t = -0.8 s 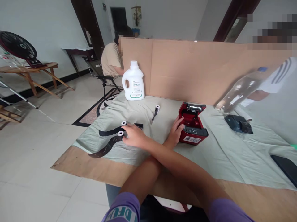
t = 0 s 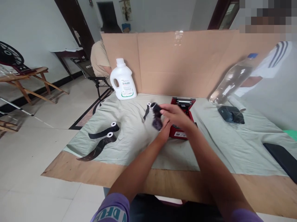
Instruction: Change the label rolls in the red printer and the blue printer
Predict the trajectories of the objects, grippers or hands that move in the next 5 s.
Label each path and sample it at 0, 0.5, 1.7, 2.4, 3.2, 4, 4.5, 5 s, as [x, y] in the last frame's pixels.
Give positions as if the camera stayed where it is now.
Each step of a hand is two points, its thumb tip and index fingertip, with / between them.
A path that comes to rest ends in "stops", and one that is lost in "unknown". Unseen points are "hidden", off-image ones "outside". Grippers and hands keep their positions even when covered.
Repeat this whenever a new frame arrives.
red label printer: [182, 122] [184, 124] [184, 124] [182, 123] [169, 115] [127, 101] stops
dark blue label printer: [231, 115] [231, 115] [231, 115] [231, 115] [231, 115] [231, 115] [231, 115] [218, 118]
small black patterned label roll: [156, 111] [181, 119] [184, 121] hidden hidden hidden hidden hidden
left hand: [168, 117]/[174, 118] [178, 126]/[177, 119] [181, 128]/[183, 125] [174, 121]/[175, 119] [158, 114]/[156, 101] [120, 99]/[121, 94] [154, 114]/[158, 111] [187, 150]/[189, 140]
right hand: [160, 112]/[154, 110] [181, 118]/[178, 117] [196, 102]/[194, 106] [192, 119]/[188, 109] [168, 126]/[173, 109] [128, 106]/[130, 99] [197, 110]/[201, 103] [212, 115]/[219, 108]

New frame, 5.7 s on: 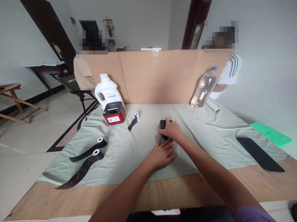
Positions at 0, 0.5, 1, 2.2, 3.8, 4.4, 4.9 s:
black label roll with plain tail: [101, 142] [101, 142] [101, 142] [101, 142] [101, 142] [93, 143] [88, 137]
black label roll with curled marbled tail: hidden hidden hidden [167, 127] [112, 128] [107, 142] [107, 142]
left hand: [175, 157]/[177, 146] [157, 130]/[160, 127] [157, 133]/[159, 126] [163, 130]/[160, 125] unknown
right hand: [159, 130]/[167, 120] [173, 121]/[170, 119] [173, 121]/[170, 119] [176, 121]/[172, 119] [109, 125]/[113, 122] [97, 138]/[101, 137] [87, 138]/[91, 139]

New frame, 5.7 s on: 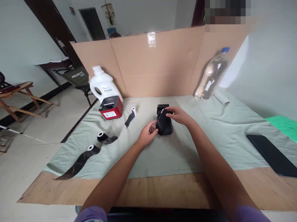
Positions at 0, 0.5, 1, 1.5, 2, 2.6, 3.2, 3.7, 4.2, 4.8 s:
dark blue label printer: [165, 122] [164, 123] [164, 122] [164, 121] [164, 121] [165, 125] [164, 125] [206, 107] [218, 111] [218, 111]
black label roll with plain tail: [164, 113] [162, 119] [162, 119] [163, 119] [164, 120] hidden hidden hidden hidden hidden
left hand: [157, 129]/[158, 122] [163, 137]/[162, 125] [160, 135]/[162, 125] [160, 134]/[162, 125] [159, 132]/[163, 127] [159, 133]/[163, 128] [158, 120]/[157, 119] unknown
right hand: [167, 114]/[163, 112] [164, 118]/[161, 114] [164, 119]/[163, 117] [165, 119]/[163, 118] [167, 109]/[169, 103] [167, 118]/[166, 114] [174, 121]/[168, 121] [220, 97]/[207, 104] [233, 100]/[220, 107] [234, 102]/[228, 105]

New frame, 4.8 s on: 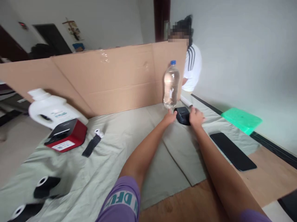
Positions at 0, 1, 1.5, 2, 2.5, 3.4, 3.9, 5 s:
red label printer: [66, 136] [58, 139] [94, 134] [126, 141] [129, 141] stops
left hand: [175, 113]/[170, 111] [43, 141]/[51, 136] [66, 146]/[66, 131] unknown

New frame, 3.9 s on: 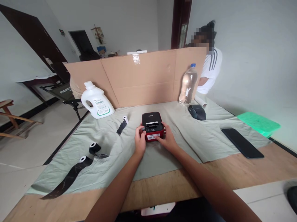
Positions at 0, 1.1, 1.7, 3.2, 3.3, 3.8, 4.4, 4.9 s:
red label printer: [153, 126] [153, 125] [153, 126] [152, 118] [151, 119] [153, 128] stops
small black patterned label roll: hidden [150, 124] [147, 120] [112, 138] stops
black label roll with short tail: [125, 120] [125, 120] [125, 120] [123, 118] [120, 116] [144, 114] [147, 114] [147, 117]
left hand: [144, 131]/[144, 127] [144, 131]/[144, 127] [144, 130]/[144, 126] [147, 133]/[146, 129] [146, 132]/[145, 128] [129, 122]/[129, 119] [150, 119]/[142, 108] [150, 120]/[143, 115]
right hand: [155, 136]/[161, 122] [158, 117]/[155, 118] [147, 121]/[149, 120] [122, 120]/[124, 118] [122, 117]/[124, 117] [146, 114]/[147, 112] [148, 114]/[148, 114] [148, 118]/[149, 117]

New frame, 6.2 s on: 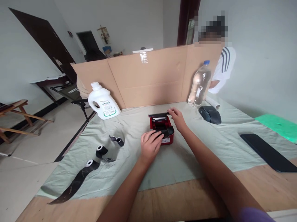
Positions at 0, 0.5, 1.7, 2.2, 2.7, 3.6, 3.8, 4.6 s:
red label printer: [161, 129] [162, 129] [115, 117] [108, 120] stops
dark blue label printer: [210, 115] [210, 115] [210, 115] [210, 115] [211, 114] [164, 129] [164, 130] [163, 132]
left hand: [160, 139]/[164, 136] [160, 137]/[154, 125] [108, 120]/[111, 113] [102, 122]/[104, 119] [130, 136]/[129, 125] [176, 170]/[180, 157] [176, 171]/[180, 158] [156, 129]/[155, 131]
right hand: [168, 111]/[168, 114] [169, 124]/[167, 115] [114, 124]/[118, 110] [110, 125]/[113, 114] [197, 117]/[201, 113] [156, 130]/[162, 122] [154, 131]/[161, 121] [169, 119]/[167, 116]

